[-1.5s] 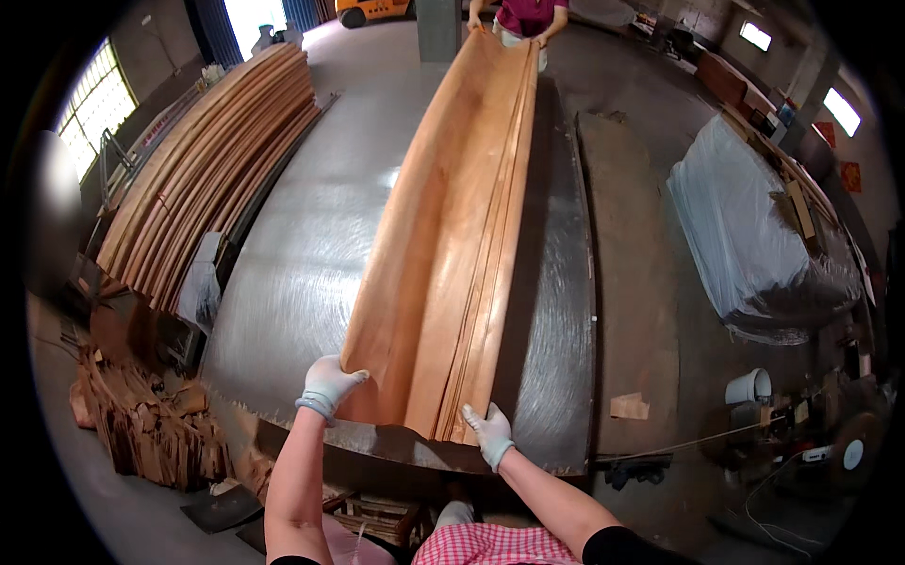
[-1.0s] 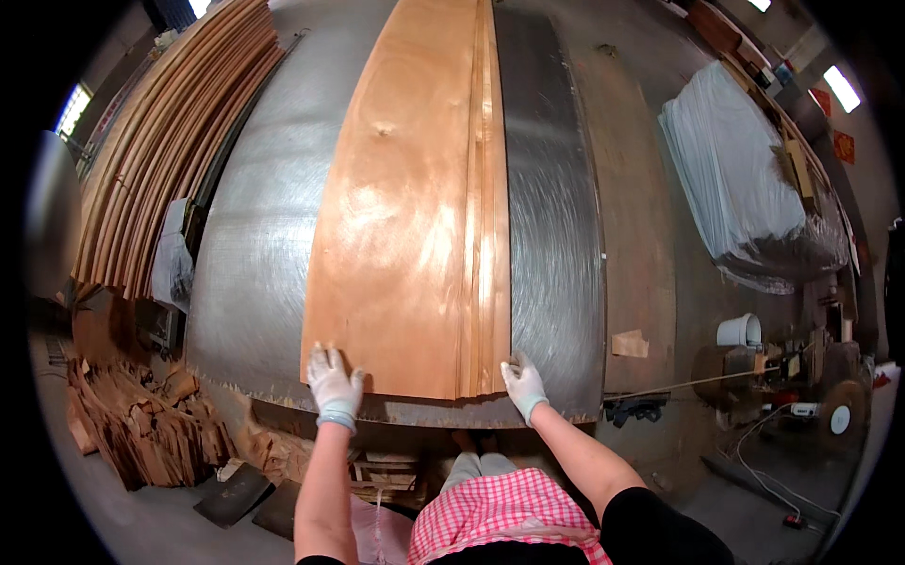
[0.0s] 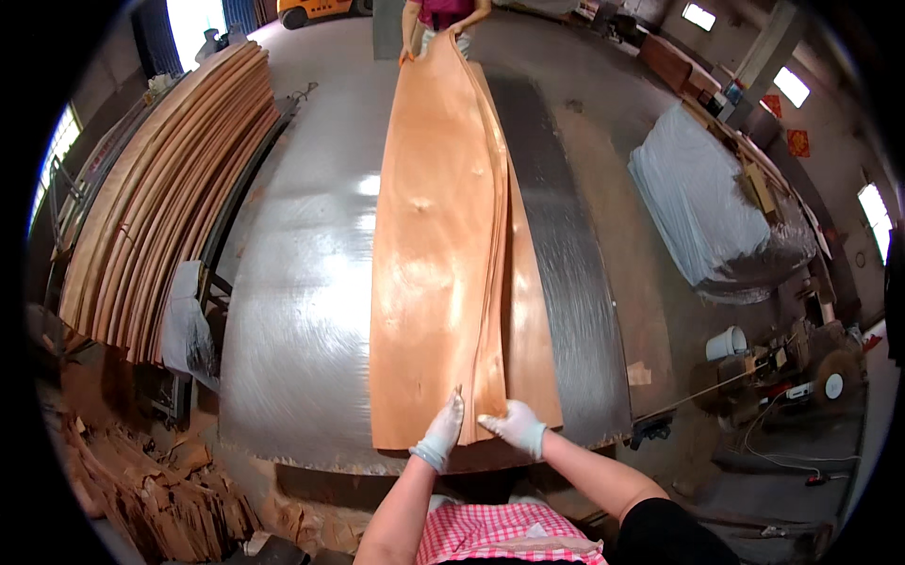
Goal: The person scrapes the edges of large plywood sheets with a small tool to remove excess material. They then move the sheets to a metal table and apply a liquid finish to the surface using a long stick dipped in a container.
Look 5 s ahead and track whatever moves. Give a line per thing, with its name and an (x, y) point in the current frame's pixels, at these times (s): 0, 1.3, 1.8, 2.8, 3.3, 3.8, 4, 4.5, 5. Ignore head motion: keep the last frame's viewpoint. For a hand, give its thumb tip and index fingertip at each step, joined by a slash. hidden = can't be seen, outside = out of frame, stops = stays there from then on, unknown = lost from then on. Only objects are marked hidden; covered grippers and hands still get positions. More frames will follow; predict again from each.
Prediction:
bundle of thin wood veneer sheets: (445, 233) (395, 272) (374, 294) (357, 291) (395, 246) (432, 245) (463, 252) (507, 285) (496, 323)
left hand: (455, 403)/(455, 388) (277, 428)/(278, 430) (268, 422)/(273, 432) (380, 443)/(371, 448) (422, 418)/(423, 414) (426, 449)/(425, 447) (439, 435)/(436, 433) (464, 431)/(459, 427) (426, 471)/(429, 473)
right hand: (481, 421)/(483, 414) (556, 395)/(567, 392) (533, 402)/(543, 386) (437, 482)/(445, 438) (490, 436)/(493, 438) (548, 447)/(552, 431) (582, 449)/(590, 432) (600, 436)/(615, 428) (619, 424)/(614, 424)

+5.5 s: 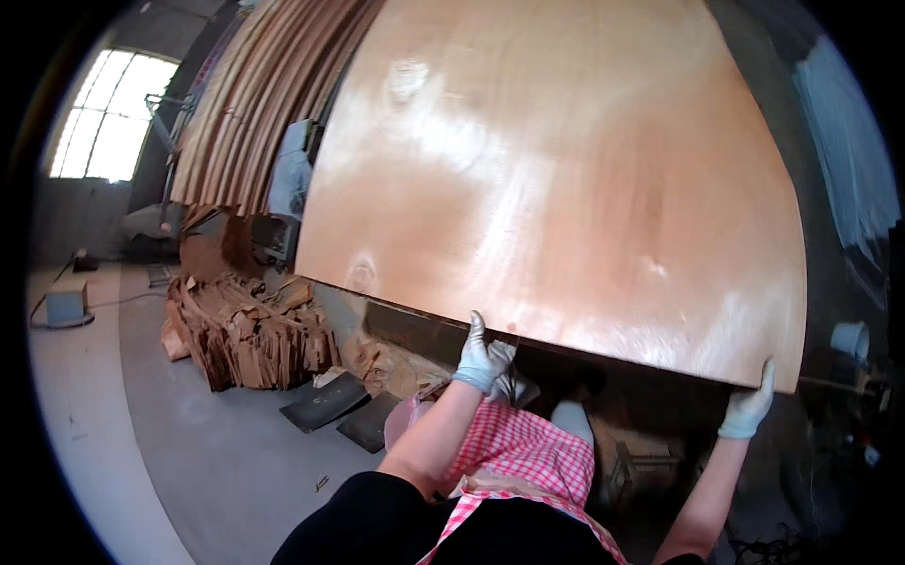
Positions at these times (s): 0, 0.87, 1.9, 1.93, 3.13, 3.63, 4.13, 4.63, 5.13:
bundle of thin wood veneer sheets: (544, 169) (574, 178) (579, 120) (572, 103) (615, 81) stops
long narrow brown paper tape: (827, 384) (827, 384) (827, 384) (827, 384) (827, 384) (855, 391) (867, 437) hidden hidden
left hand: (478, 311)/(500, 314) (476, 306)/(484, 310) (511, 313)/(508, 328) (522, 313)/(518, 329) (660, 337)/(658, 300) (718, 368)/(724, 343) (733, 370)/(738, 351) (673, 357)/(667, 341) (841, 342)/(838, 327)
right hand: (768, 360)/(763, 347) (712, 359)/(709, 360) (629, 459)/(629, 456) (628, 462)/(628, 458) (795, 410)/(792, 418) (832, 380)/(826, 377) (826, 461)/(828, 446) (847, 436)/(848, 426) (841, 422)/(844, 406)

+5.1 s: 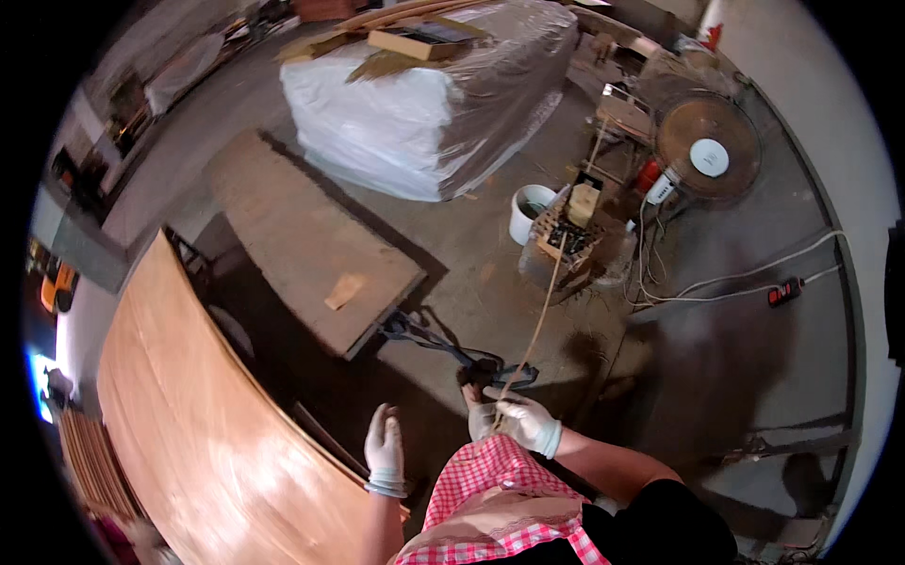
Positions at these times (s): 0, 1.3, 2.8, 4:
long narrow brown paper tape: (534, 339) (476, 203) (483, 222) (506, 176)
long-handled metal ladle: (537, 210) (537, 210) (536, 200) (595, 155)
left hand: (392, 421)/(387, 407) (451, 215)/(453, 216) (455, 167)/(459, 177) (459, 158)/(465, 168)
right hand: (500, 405)/(486, 393) (514, 195)/(512, 198) (522, 224)/(516, 222) (537, 179)/(546, 197)

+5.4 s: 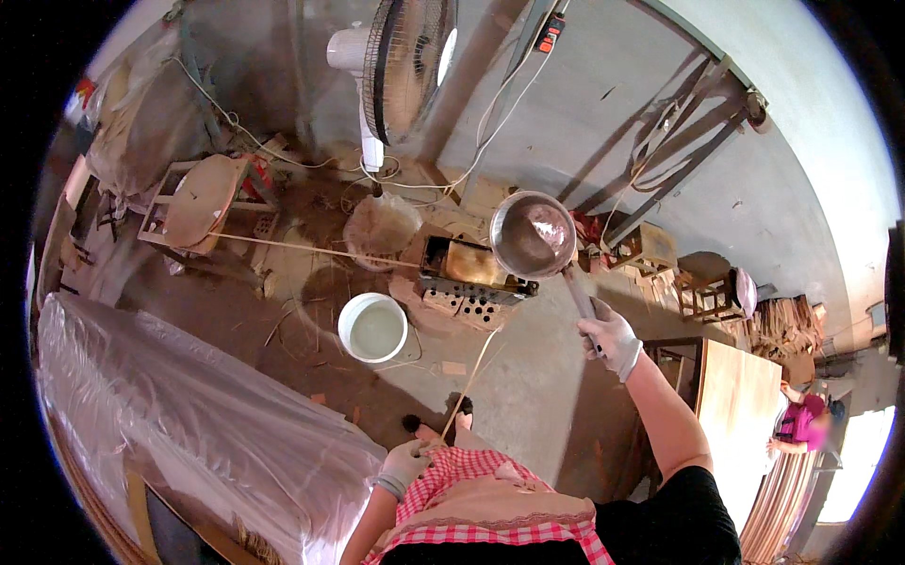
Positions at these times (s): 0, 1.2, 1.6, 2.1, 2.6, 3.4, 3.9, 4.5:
long narrow brown paper tape: (471, 381) (470, 382) (466, 382) (470, 382) (472, 381) (483, 364) (489, 358) (476, 368)
long-handled metal ladle: (540, 244) (498, 224) (490, 222) (495, 225) (527, 234) (348, 340) (374, 330) (373, 328)
right hand: (579, 325)/(583, 302) (549, 306)/(551, 276) (544, 305)/(547, 273) (550, 312)/(554, 277) (582, 342)/(592, 302) (404, 394)/(404, 396) (383, 370)/(384, 374) (388, 375)/(383, 366)

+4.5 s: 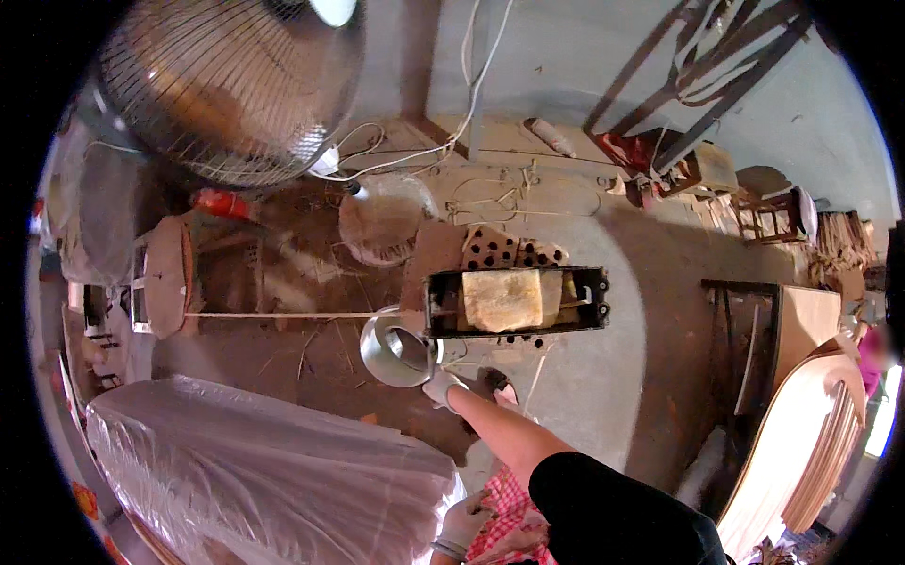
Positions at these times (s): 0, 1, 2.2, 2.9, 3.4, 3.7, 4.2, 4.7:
long narrow brown paper tape: (534, 384) (560, 423) (660, 253) (728, 275) (748, 265) (757, 265) (790, 261) (828, 274)
long-handled metal ladle: (403, 350) (441, 361) hidden hidden hidden hidden hidden hidden
left hand: (489, 510)/(488, 493) (549, 507)/(556, 487) (695, 243)/(683, 239) (753, 267)/(745, 267) (776, 260)/(772, 256) (787, 258)/(785, 253) (813, 252)/(810, 251) (831, 264)/(829, 261)
right hand: (434, 401)/(426, 389) (555, 366)/(557, 358) (786, 229)/(779, 228) (751, 133)/(742, 132) (764, 226)/(758, 232) (793, 256)/(786, 263) (818, 259)/(810, 255) (826, 265)/(819, 264)

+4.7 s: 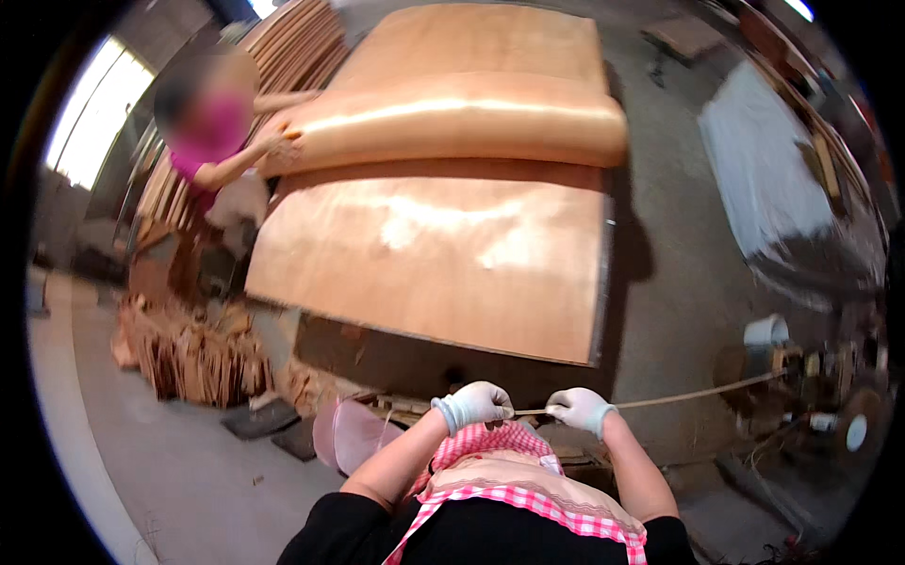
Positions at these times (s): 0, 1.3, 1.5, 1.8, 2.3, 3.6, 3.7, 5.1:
long narrow brown paper tape: (651, 403) (362, 309) (352, 300) (365, 297) (379, 308) (340, 311) (339, 311) (370, 319)
left hand: (511, 414)/(507, 418) (307, 282)/(320, 302) (306, 281)/(320, 293) (327, 290)/(331, 284) (327, 285)/(326, 274) (257, 284)/(251, 278) (257, 284)/(251, 277) (257, 284)/(241, 280)
right hand: (549, 412)/(551, 411) (386, 310)/(392, 319) (376, 303)/(382, 312) (382, 299)/(387, 306) (398, 318)/(402, 322) (479, 334)/(484, 339) (478, 335)/(483, 340) (458, 335)/(472, 338)

